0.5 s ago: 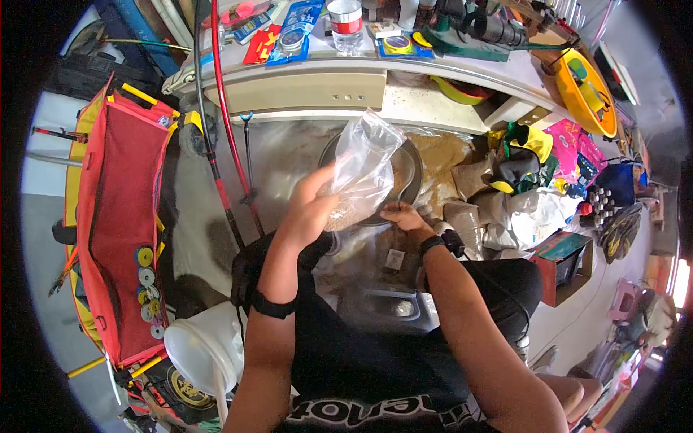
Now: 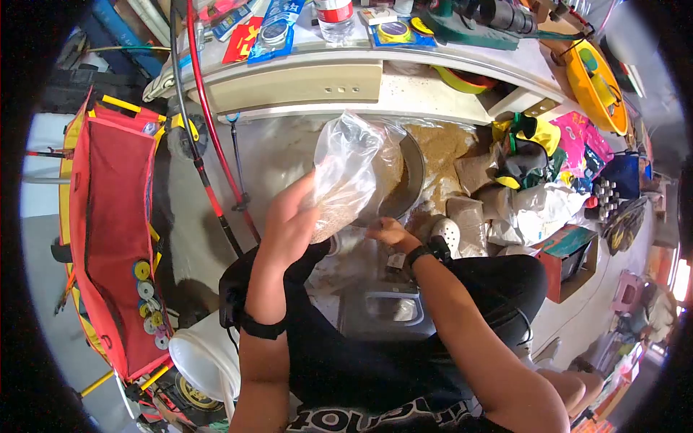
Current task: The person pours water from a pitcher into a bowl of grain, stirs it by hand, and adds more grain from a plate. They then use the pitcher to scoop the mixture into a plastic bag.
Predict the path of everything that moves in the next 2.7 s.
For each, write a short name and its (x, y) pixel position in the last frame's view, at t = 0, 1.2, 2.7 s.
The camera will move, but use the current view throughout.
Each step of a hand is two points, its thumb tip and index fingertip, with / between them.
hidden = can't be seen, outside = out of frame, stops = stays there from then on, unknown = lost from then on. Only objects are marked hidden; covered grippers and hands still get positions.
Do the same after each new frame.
clear plastic bag with grain: (344, 179) (368, 199) (404, 180)
left hand: (313, 207)/(321, 170) (337, 220)/(353, 184) (378, 215)/(393, 174)

